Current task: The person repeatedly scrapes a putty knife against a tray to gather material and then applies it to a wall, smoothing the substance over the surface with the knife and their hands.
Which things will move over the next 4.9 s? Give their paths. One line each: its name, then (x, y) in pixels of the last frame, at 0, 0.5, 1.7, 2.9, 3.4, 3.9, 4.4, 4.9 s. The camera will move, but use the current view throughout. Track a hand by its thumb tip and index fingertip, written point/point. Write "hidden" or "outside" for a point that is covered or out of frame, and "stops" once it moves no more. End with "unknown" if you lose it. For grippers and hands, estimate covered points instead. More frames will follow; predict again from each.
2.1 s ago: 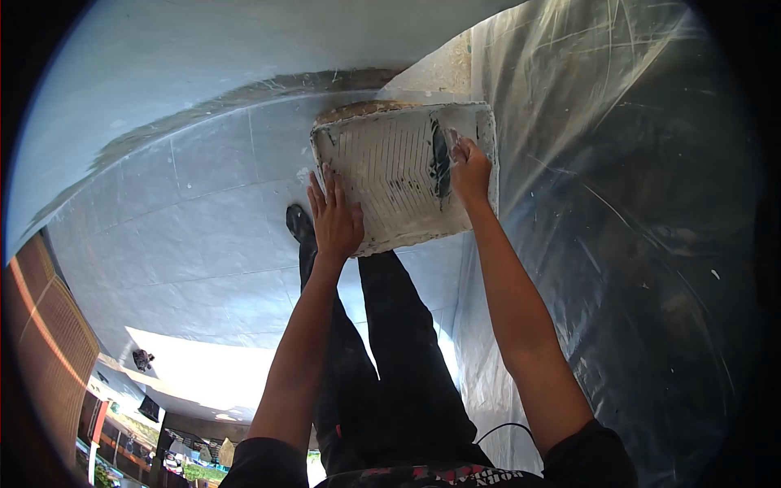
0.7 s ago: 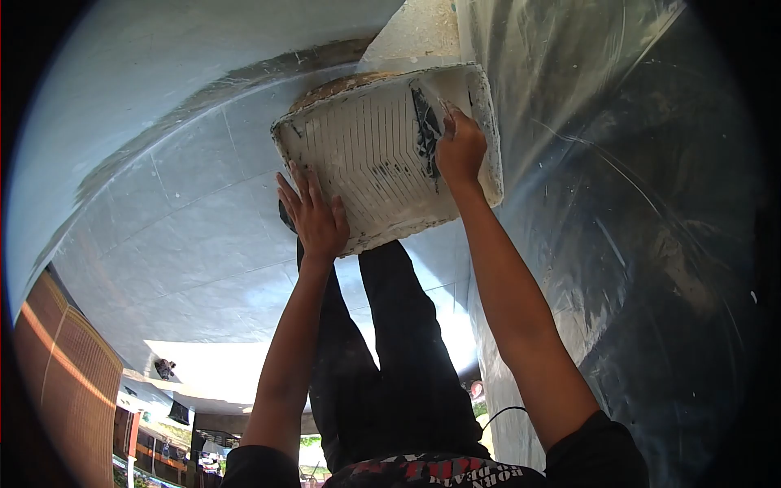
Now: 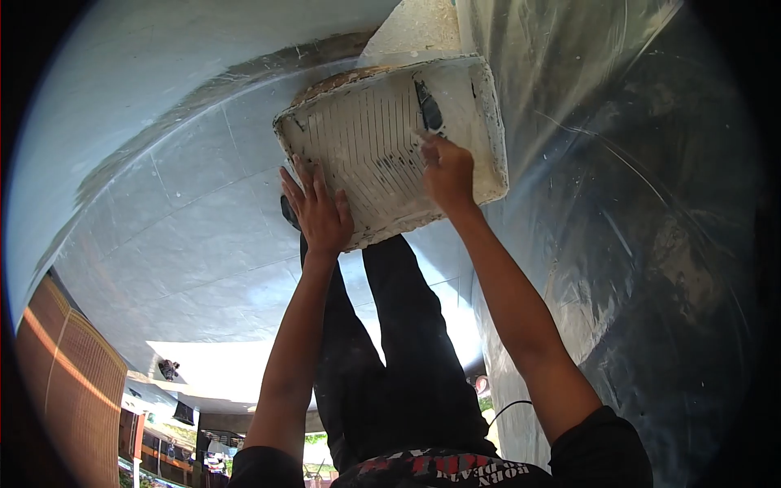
plaster-smeared red scraper: (427, 148) (419, 180) hidden hidden hidden hidden hidden hidden
right hand: (425, 155)/(418, 138) (415, 182)/(414, 171) unknown

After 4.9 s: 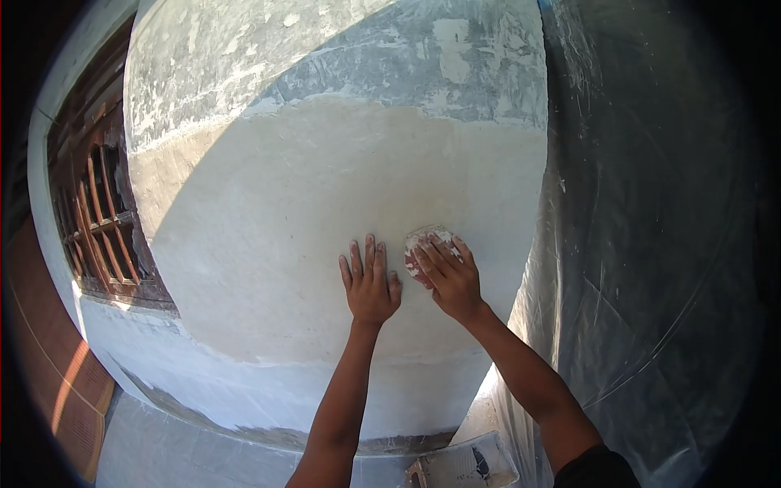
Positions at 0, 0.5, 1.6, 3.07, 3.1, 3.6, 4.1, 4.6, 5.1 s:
plaster-smeared red scraper: (431, 254) (441, 216) (461, 252) (456, 183) (457, 194) (429, 160) (455, 286) (468, 258) (485, 458)
left hand: (392, 274)/(378, 244) (391, 275)/(377, 246) (389, 276)/(377, 246) (385, 279)/(380, 251) (385, 278)/(380, 251) (386, 280)/(379, 252) (386, 279)/(378, 250) (384, 293)/(376, 264) outside
right hand: (428, 265)/(415, 245) (437, 233)/(427, 210) (460, 267)/(450, 247) (450, 203)/(442, 176) (450, 213)/(442, 186) (431, 179)/(416, 146) (445, 305)/(440, 284) (461, 274)/(454, 255) (490, 458)/(488, 456)

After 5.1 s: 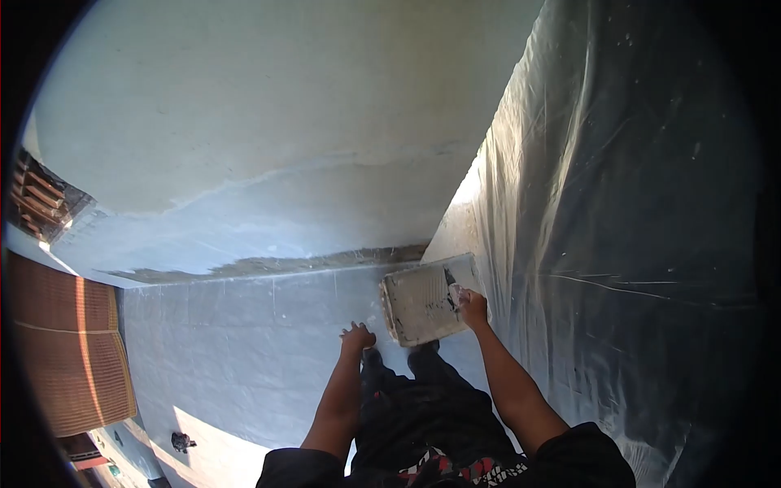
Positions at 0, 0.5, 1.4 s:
plaster-smeared red scraper: (455, 294) (461, 294) (444, 279)
left hand: (372, 336)/(362, 324) (407, 322)/(394, 305) (408, 322)/(399, 306)
right hand: (460, 297)/(460, 292) (462, 295)/(461, 290) (446, 286)/(444, 278)

